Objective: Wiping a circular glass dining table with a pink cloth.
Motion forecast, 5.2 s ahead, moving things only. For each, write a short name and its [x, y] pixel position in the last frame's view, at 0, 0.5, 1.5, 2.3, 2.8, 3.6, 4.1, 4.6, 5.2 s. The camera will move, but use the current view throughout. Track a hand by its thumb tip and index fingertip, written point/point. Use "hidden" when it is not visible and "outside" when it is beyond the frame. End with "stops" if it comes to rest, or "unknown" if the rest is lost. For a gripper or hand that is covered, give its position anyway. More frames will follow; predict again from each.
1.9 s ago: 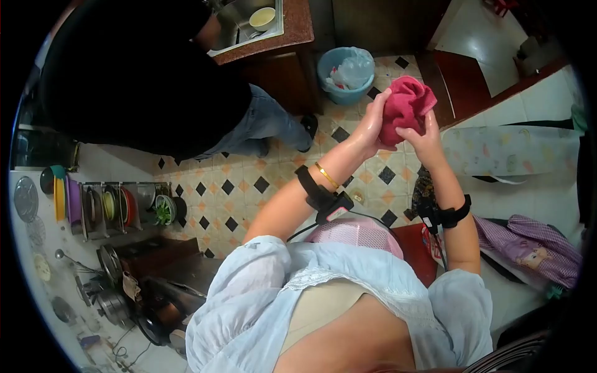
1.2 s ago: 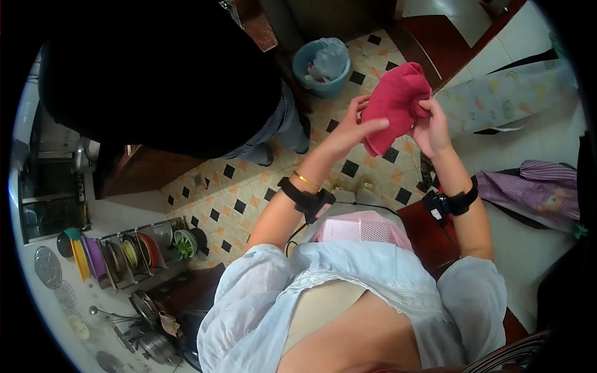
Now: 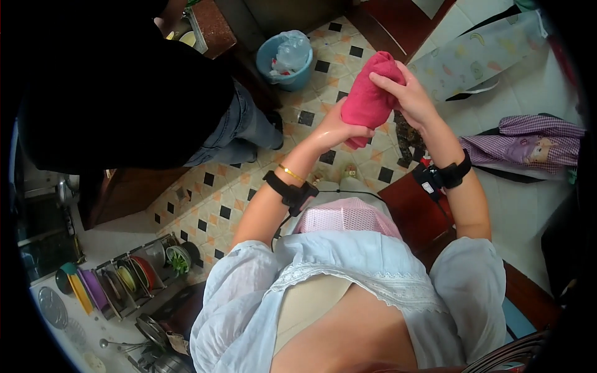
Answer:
pink cloth: [371, 93] [377, 80] outside outside outside outside outside hidden hidden
left hand: [373, 133]/[366, 107] [381, 113]/[376, 90] outside outside outside outside unknown
right hand: [375, 76]/[376, 64] [378, 57]/[381, 53] outside outside outside outside unknown

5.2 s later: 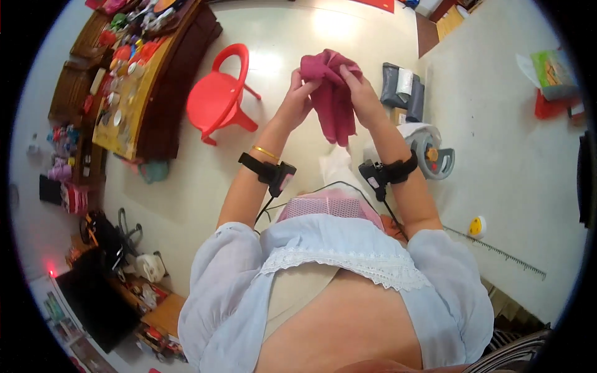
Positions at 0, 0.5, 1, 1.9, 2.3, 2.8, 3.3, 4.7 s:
pink cloth: [331, 90] outside outside outside outside outside [489, 0] [531, 48]
left hand: [317, 78]/[316, 66] outside outside outside outside outside outside [533, 51]/[534, 53]
right hand: [342, 67]/[330, 69] outside outside outside outside outside [502, 13]/[501, 16] [529, 46]/[532, 46]

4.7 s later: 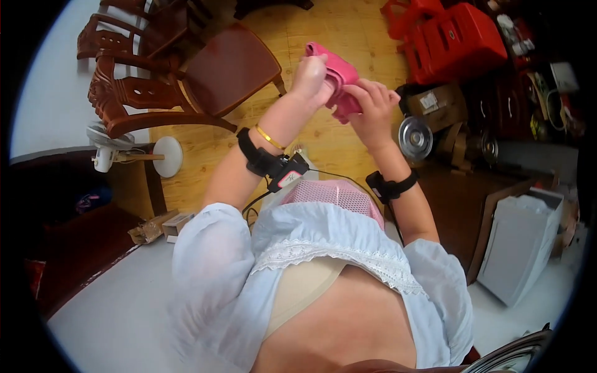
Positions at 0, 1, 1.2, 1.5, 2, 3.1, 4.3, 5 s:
pink cloth: [338, 79] [372, 44] [389, 30] [415, 22] [370, 31] [363, 35] [365, 38] [364, 45]
left hand: [322, 52]/[330, 50] [329, 52]/[334, 35] [327, 49]/[332, 35] [323, 22]/[327, 17] outside [286, 4]/[279, 1] outside outside
right hand: [348, 107]/[348, 87] [419, 2]/outside outside outside [467, 41]/[467, 40] [476, 54]/[465, 33] [471, 60]/[465, 57] [450, 48]/[446, 47]

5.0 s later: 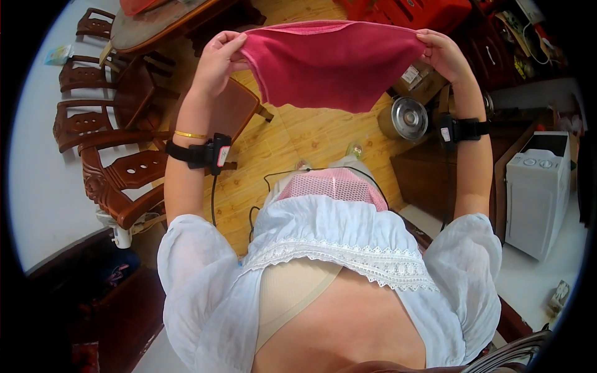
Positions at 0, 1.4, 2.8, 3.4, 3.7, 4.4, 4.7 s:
pink cloth: [331, 65] [330, 61] [300, 60] [325, 57] [332, 42] [314, 40] [314, 41]
left hand: [243, 35]/[246, 37] [235, 73]/[235, 75] [277, 18]/[277, 10] [235, 28]/[238, 25] [232, 17]/[233, 14] [211, 2]/[209, 1] [198, 5]/[196, 2]
right hand: [421, 34]/[417, 34] [386, 11]/[382, 9] [340, 91]/[342, 89] [420, 28]/[417, 28] outside [419, 17]/[427, 11] [427, 7]/[423, 9]

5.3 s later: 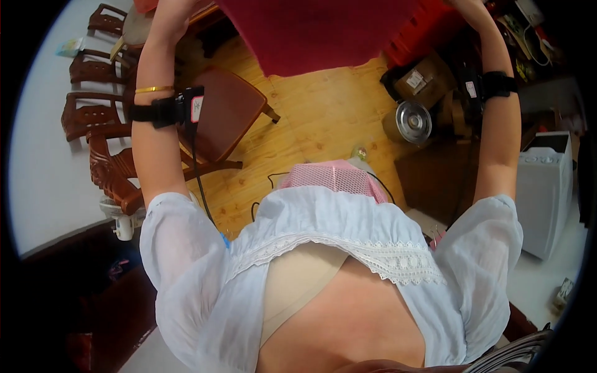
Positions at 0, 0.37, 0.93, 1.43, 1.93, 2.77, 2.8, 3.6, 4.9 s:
pink cloth: [319, 30] [333, 23] [334, 24] [340, 2] [355, 4] [329, 47] [329, 45] [324, 54] [382, 47]
left hand: outside outside outside outside outside [335, 46]/[333, 43] [339, 47]/[338, 43] [333, 42]/[333, 31] [335, 74]/[329, 62]
right hand: outside outside outside outside outside [349, 45]/[348, 44] [348, 46]/[346, 44] [347, 37]/[343, 22] outside

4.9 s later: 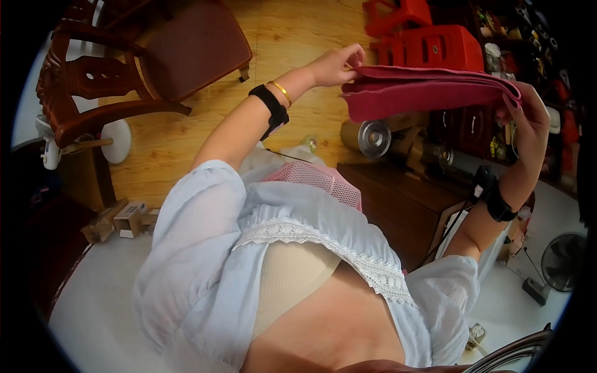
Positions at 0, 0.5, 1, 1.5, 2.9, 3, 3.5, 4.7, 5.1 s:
pink cloth: [429, 90] [442, 90] [443, 96] [413, 77] [359, 82] [359, 86] [351, 89] [383, 127] [395, 82]
left hand: [358, 76]/[360, 62] [367, 88]/[376, 81] [369, 99]/[368, 91] [350, 34]/[359, 29] [322, 38]/[319, 43] [323, 48]/[320, 51] [306, 77]/[313, 75] [336, 141]/[340, 138] [318, 48]/[325, 41]
right hand: [508, 98]/[504, 83] [517, 101]/[515, 86] [513, 103]/[513, 91] [476, 109]/[475, 107] [412, 98]/[413, 100] [407, 94]/[407, 95] [412, 115]/[413, 113] [447, 138]/[448, 133] [449, 123]/[452, 119]

